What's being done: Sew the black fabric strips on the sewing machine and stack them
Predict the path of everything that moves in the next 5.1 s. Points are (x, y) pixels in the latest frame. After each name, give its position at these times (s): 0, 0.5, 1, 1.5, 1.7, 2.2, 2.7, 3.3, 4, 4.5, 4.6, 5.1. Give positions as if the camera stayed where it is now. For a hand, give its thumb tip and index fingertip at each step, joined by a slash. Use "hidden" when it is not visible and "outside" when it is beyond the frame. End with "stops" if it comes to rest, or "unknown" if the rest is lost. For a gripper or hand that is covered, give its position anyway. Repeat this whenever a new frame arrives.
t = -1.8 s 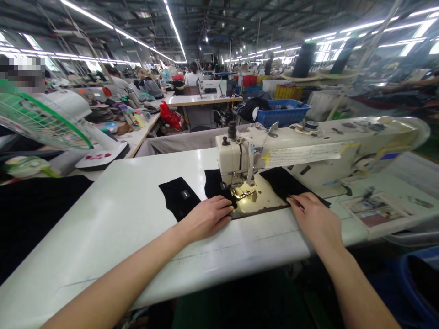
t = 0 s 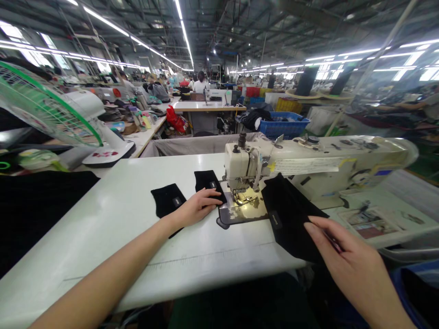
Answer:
black fabric strip with label: (208, 184) (176, 206) stops
black fabric strip with label: (292, 219) (250, 275) (247, 243) (229, 244) (232, 242) (232, 240) (233, 238) (232, 236) (231, 218) (230, 208) (229, 206) (227, 197)
small thread snips: (332, 240) (282, 277) (280, 256) (269, 272) (266, 270) hidden hidden hidden hidden hidden hidden hidden
left hand: (215, 206)/(222, 205) (245, 293)/(258, 243) (240, 227)/(240, 213) (231, 201)/(230, 205) (232, 201)/(234, 204) (232, 205)/(233, 208) (232, 203)/(234, 204) (229, 204)/(231, 204) unknown
right hand: (308, 230)/(305, 224) (264, 274)/(263, 285) (257, 249)/(254, 252) (251, 266)/(246, 260) (254, 261)/(248, 258) (264, 269)/(247, 263) (263, 268)/(248, 263) (266, 269)/(247, 261) (266, 269)/(246, 257) (259, 252)/(244, 245) (258, 249)/(244, 242) (251, 233)/(240, 227)

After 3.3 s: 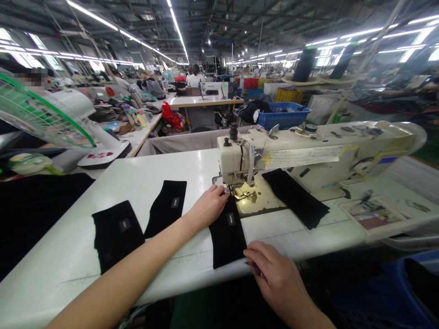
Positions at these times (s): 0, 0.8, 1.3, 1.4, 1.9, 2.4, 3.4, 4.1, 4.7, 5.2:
black fabric strip with label: (227, 233) (226, 215) (224, 205) (223, 203) (221, 194) (218, 185) (212, 174) stops
black fabric strip with label: (295, 197) (295, 197) (295, 197) (295, 197) (295, 197) (295, 197) (289, 190) (292, 193) (296, 195) (296, 194)
small thread snips: hidden hidden hidden hidden hidden hidden (313, 202) (316, 202) (326, 194) (319, 201)
right hand: (263, 265)/(244, 258) (263, 265)/(242, 253) (256, 248)/(241, 241) (255, 244)/(241, 238) (249, 228)/(237, 223) (289, 204)/(292, 200) (297, 202)/(299, 209) (311, 201)/(307, 200) (316, 189)/(316, 193) (317, 189)/(321, 200)

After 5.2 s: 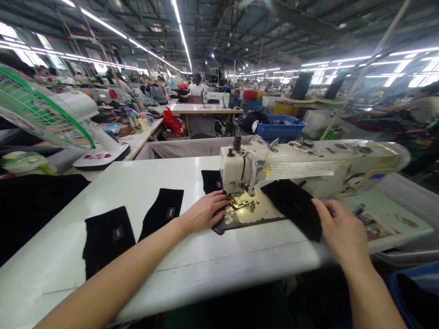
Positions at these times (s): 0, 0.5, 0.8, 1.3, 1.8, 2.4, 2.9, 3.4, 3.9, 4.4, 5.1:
black fabric strip with label: (212, 181) (193, 185) (185, 197) stops
black fabric strip with label: (295, 206) (280, 245) (244, 269) (232, 247) (223, 260) (224, 256) (226, 254) (225, 244) (226, 244) (226, 241) (226, 224)
small thread snips: (317, 214) (310, 224) (271, 255) (276, 269) (262, 289) (261, 298) (259, 301) hidden hidden hidden (250, 282)
left hand: (227, 211)/(233, 205) (213, 210)/(211, 206) (250, 282)/(245, 250) (230, 232)/(228, 219) (230, 217)/(227, 216) (231, 209)/(230, 212) (230, 214)/(231, 216) (230, 208)/(232, 210) (229, 208)/(232, 209) (226, 209)/(231, 206) (236, 276)/(243, 269)
right hand: (315, 201)/(318, 213) (287, 229)/(293, 232) (252, 263)/(261, 267) (248, 266)/(246, 266) (241, 294)/(242, 291) (244, 291)/(239, 290) (256, 283)/(242, 280) (252, 274)/(242, 272) (257, 276)/(243, 273) (260, 278)/(242, 271) (260, 278)/(240, 265)

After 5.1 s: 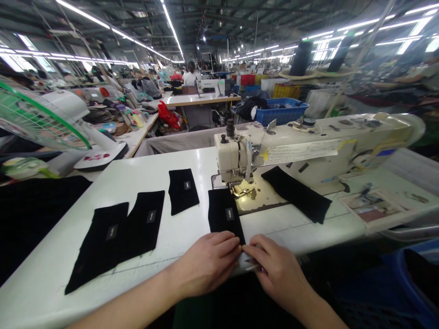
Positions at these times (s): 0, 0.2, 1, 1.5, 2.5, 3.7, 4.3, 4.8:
black fabric strip with label: (224, 213) (224, 208) (221, 194) (218, 186) (211, 172) (195, 176) (175, 190) (175, 190)
black fabric strip with label: (296, 194) (296, 194) (296, 194) (296, 194) (296, 194) (275, 203) (240, 226) (227, 241)
small thread snips: (252, 266) (251, 257) (246, 231) (251, 224) (305, 206) (309, 224) (308, 231) (269, 271)
left hand: (237, 261)/(245, 254) (237, 256)/(244, 249) (233, 233)/(239, 227) (231, 219)/(236, 214) (227, 199)/(232, 196) (207, 198)/(212, 195) (248, 235)/(247, 232) (227, 199)/(224, 197)
right hand: (263, 261)/(242, 250) (260, 254)/(242, 246) (251, 229)/(238, 225) (255, 221)/(243, 212) (297, 200)/(295, 200) (286, 223)/(291, 225) (277, 235)/(274, 214) (249, 264)/(247, 277)

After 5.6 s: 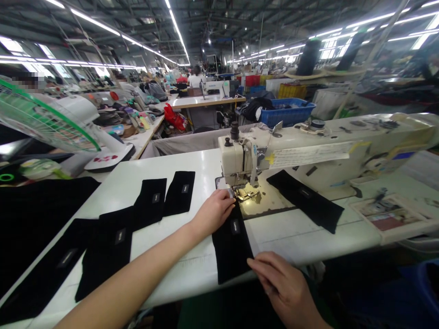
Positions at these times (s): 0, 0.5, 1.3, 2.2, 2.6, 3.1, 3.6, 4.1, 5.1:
black fabric strip with label: (231, 242) (231, 238) (231, 235) (228, 213) (226, 203) (224, 194) (221, 185) (216, 177) (213, 172)
small thread snips: hidden hidden hidden hidden hidden hidden hidden (307, 211) (351, 218)
left hand: (234, 204)/(235, 207) (233, 201)/(236, 200) (230, 200)/(235, 199) (242, 264)/(249, 251) (242, 250)/(245, 239) (238, 233)/(242, 224) (235, 218)/(239, 211) (232, 206)/(235, 202) (231, 192)/(233, 188)
right hand: (266, 271)/(248, 265) (263, 264)/(249, 262) (264, 263)/(249, 261) (267, 261)/(244, 249) (260, 244)/(242, 237) (254, 227)/(240, 222) (267, 213)/(257, 206) (301, 207)/(302, 205) (336, 203)/(332, 202)

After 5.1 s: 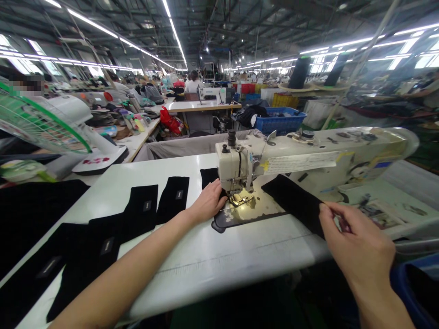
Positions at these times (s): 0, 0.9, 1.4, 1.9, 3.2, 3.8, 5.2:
black fabric strip with label: (209, 177) (170, 202) stops
black fabric strip with label: (297, 203) (239, 250) (231, 248) (227, 246) (226, 240) (226, 224) (221, 197)
small thread snips: (339, 222) (279, 257) (269, 275) hidden hidden hidden hidden
left hand: (226, 197)/(229, 193) (225, 221)/(221, 215) (226, 205)/(227, 207) (228, 209)/(230, 210) (227, 205)/(232, 204) (238, 287)/(245, 278) (231, 235)/(237, 229)
right hand: (326, 208)/(322, 208) (268, 252)/(268, 241) (255, 266)/(255, 267) (261, 274)/(243, 270) (259, 270)/(244, 268) (263, 276)/(243, 264) (247, 229)/(235, 225)

